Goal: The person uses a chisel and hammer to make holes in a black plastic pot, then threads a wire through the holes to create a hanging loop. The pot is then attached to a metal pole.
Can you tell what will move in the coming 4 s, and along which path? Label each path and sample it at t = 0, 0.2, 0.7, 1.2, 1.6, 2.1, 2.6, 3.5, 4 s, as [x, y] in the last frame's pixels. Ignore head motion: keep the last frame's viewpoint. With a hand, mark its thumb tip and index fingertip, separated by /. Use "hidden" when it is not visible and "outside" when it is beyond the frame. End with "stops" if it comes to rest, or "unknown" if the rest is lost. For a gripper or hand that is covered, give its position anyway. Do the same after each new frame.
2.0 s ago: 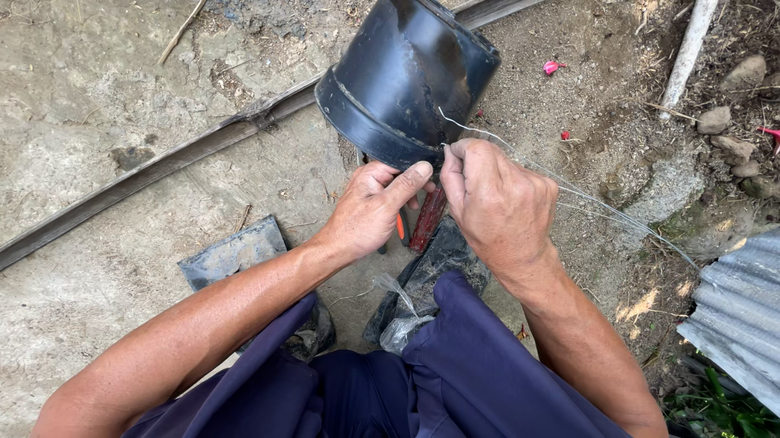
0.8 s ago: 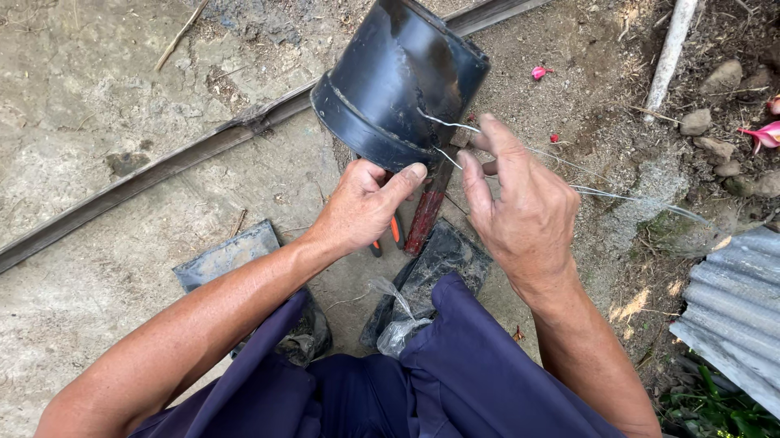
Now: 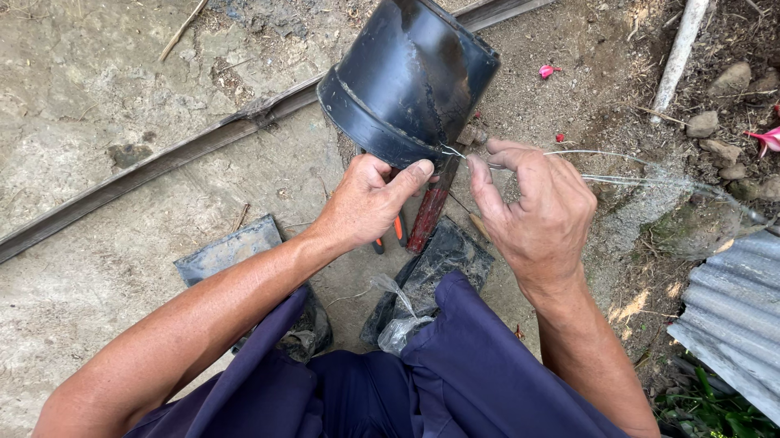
three-strand metal wire hanger: [603, 178] [607, 179] [611, 190] [606, 171] [606, 172] [550, 210] [573, 233] [575, 202] [569, 213]
left hand: [426, 167]/[434, 179] [428, 165]/[434, 176] [428, 178]/[437, 173] [423, 169]/[436, 167] [431, 152]/[434, 145] [438, 152]/[434, 148] [438, 144]/[435, 140] [432, 146]/[426, 150] [433, 144]/[435, 138]
right hand: [472, 163]/[497, 160] [467, 163]/[491, 164] [448, 177]/[461, 174] [456, 176]/[469, 137] [502, 180]/[505, 183] [461, 238]/[461, 236] [483, 143]/[486, 127] [478, 201]/[494, 197] [430, 220]/[444, 200]

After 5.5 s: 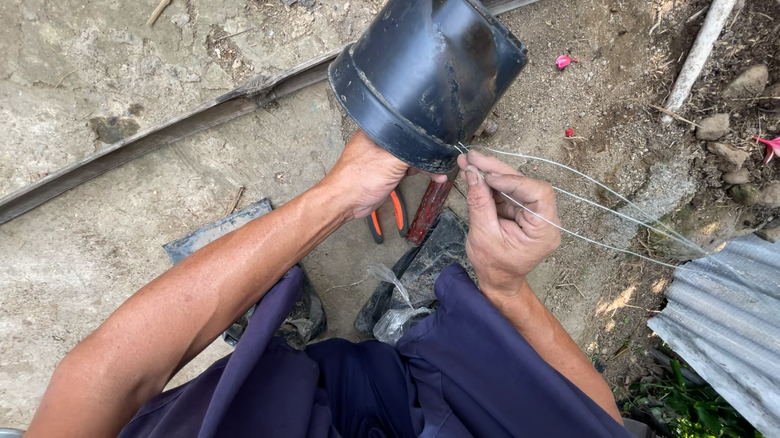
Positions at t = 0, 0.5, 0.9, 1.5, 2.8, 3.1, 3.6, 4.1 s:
three-strand metal wire hanger: [603, 213] [607, 207] [612, 210] [613, 207] [655, 223] [655, 227] [635, 248] [647, 231]
left hand: [451, 138]/[455, 129] [449, 143]/[454, 135] [448, 145]/[454, 138] [445, 144]/[451, 135] [442, 156]/[453, 150] [442, 151]/[456, 148] [442, 149]/[455, 148] [442, 154]/[455, 156]
right hand: [475, 174]/[492, 177] [480, 168]/[497, 168] [482, 169]/[499, 169] [477, 166]/[491, 165] [467, 176]/[478, 180] [467, 175]/[476, 177] [462, 182]/[474, 179] [464, 171]/[476, 170]

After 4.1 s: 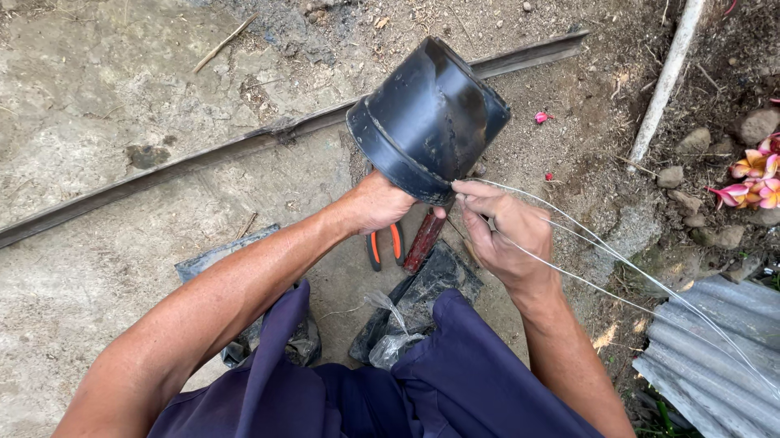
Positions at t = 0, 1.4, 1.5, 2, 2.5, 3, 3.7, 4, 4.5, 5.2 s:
black plastic pot: [428, 119] [426, 113] [425, 113] [424, 109] [424, 104] [426, 108] [423, 105] [422, 104] [425, 120] [425, 115]
three-strand metal wire hanger: [612, 255] [568, 282] [568, 285] [593, 267] [574, 277] [604, 246] [601, 221] [596, 226] [578, 197] [595, 214]
left hand: [439, 189]/[450, 192] [431, 175]/[440, 171] [430, 174]/[438, 168] [433, 170]/[439, 164] [418, 165]/[434, 155] [427, 180]/[439, 166] [435, 183]/[443, 165] [437, 176]/[442, 166] [379, 160]/[393, 152] [418, 171]/[421, 161]
right hand: [460, 203]/[470, 202] [463, 205]/[473, 197] [463, 208]/[471, 201] [455, 193]/[461, 181] [435, 193]/[457, 150] [452, 187]/[459, 175] [450, 183]/[465, 172] [453, 183]/[465, 174] [448, 189]/[466, 179] [459, 191]/[462, 177]

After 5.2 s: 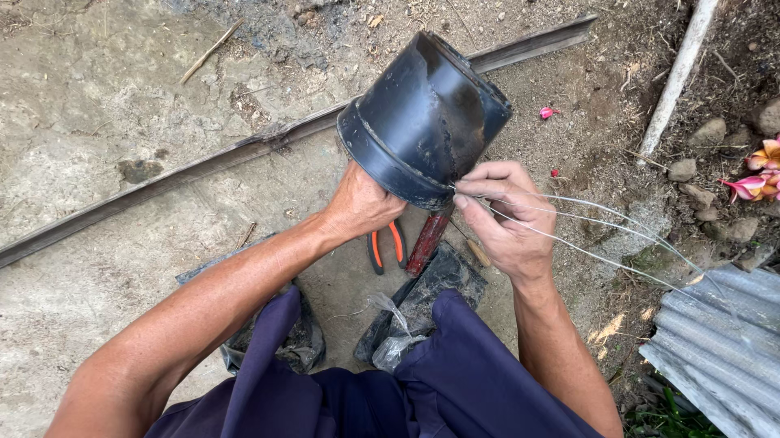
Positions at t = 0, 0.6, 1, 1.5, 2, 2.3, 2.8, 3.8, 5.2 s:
black plastic pot: [423, 120] [423, 123] [425, 126] [424, 119] [423, 121] [423, 120] [423, 107] [347, 26] [371, 60]
three-strand metal wire hanger: [603, 227] [611, 230] [618, 209] [575, 260] [565, 273] [549, 265] [566, 237] outside [348, 28]
left hand: [418, 179]/[421, 168] [422, 190]/[431, 182] [424, 197]/[431, 189] [421, 189]/[436, 175] [379, 170]/[401, 154] [368, 171]/[373, 161] [374, 164]/[389, 147] [361, 81]/[387, 86] outside
right hand: [460, 202]/[463, 187] [462, 205]/[474, 166] [462, 208]/[487, 156] [459, 207]/[486, 158] [450, 203]/[462, 185] [441, 213]/[459, 176] [440, 206]/[488, 147] outside [372, 40]/[373, 27]

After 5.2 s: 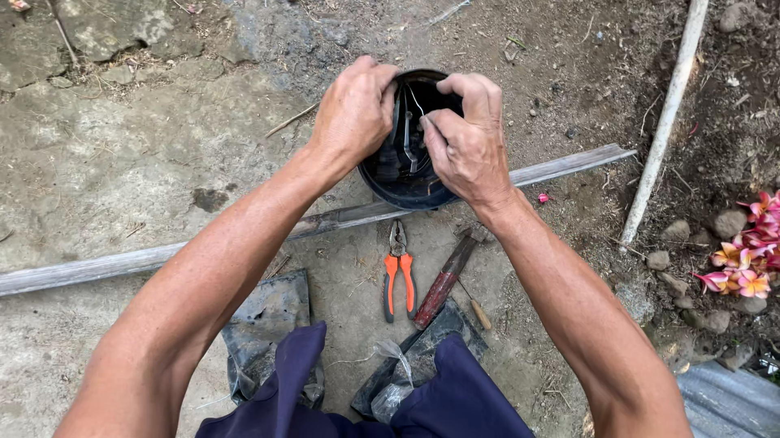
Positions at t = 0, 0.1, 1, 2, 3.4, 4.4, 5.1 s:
three-strand metal wire hanger: [408, 116] [410, 118] [401, 131] [405, 124] [422, 139] [419, 143] [417, 149]
left hand: [391, 85]/[396, 83] [390, 89]/[395, 83] [387, 93]/[414, 79] [390, 88]/[413, 74] [393, 92]/[409, 74] stops
right hand: [426, 125]/[430, 116] [431, 139]/[436, 130] [419, 211]/[435, 201] [402, 114]/[390, 132] [458, 248]/[450, 249] [450, 241]/[440, 237] [447, 249]/[443, 240]

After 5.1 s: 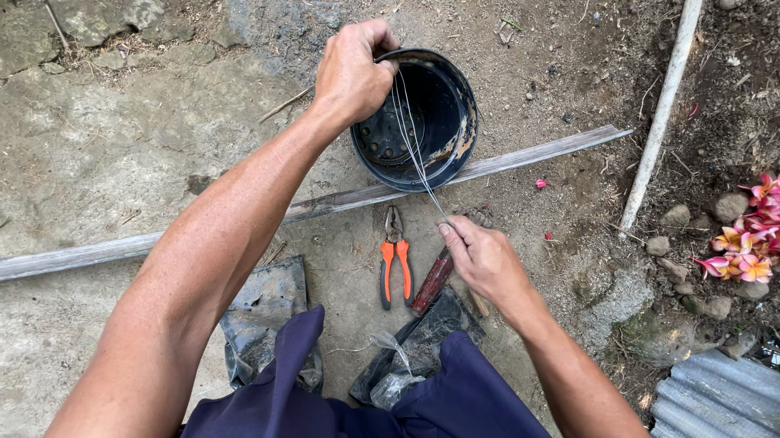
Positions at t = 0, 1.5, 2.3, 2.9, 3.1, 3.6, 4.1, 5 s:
three-strand metal wire hanger: [409, 131] [416, 128] [417, 132] [413, 129] [409, 126] [409, 113] [407, 111] [540, 134]
left hand: [394, 62]/[395, 57] [394, 60]/[401, 54] [394, 61]/[399, 49] [398, 60]/[402, 53] [407, 48]/[405, 51] [406, 47]/[403, 41] [405, 45]/[406, 48] [402, 64]/[408, 59]
right hand: [441, 232]/[438, 224] [404, 69]/[401, 53] [397, 52]/[403, 51] [397, 42]/[396, 39] [396, 43]/[400, 42] [383, 88]/[391, 73] [397, 118]/[403, 93] [505, 125]/[476, 132]

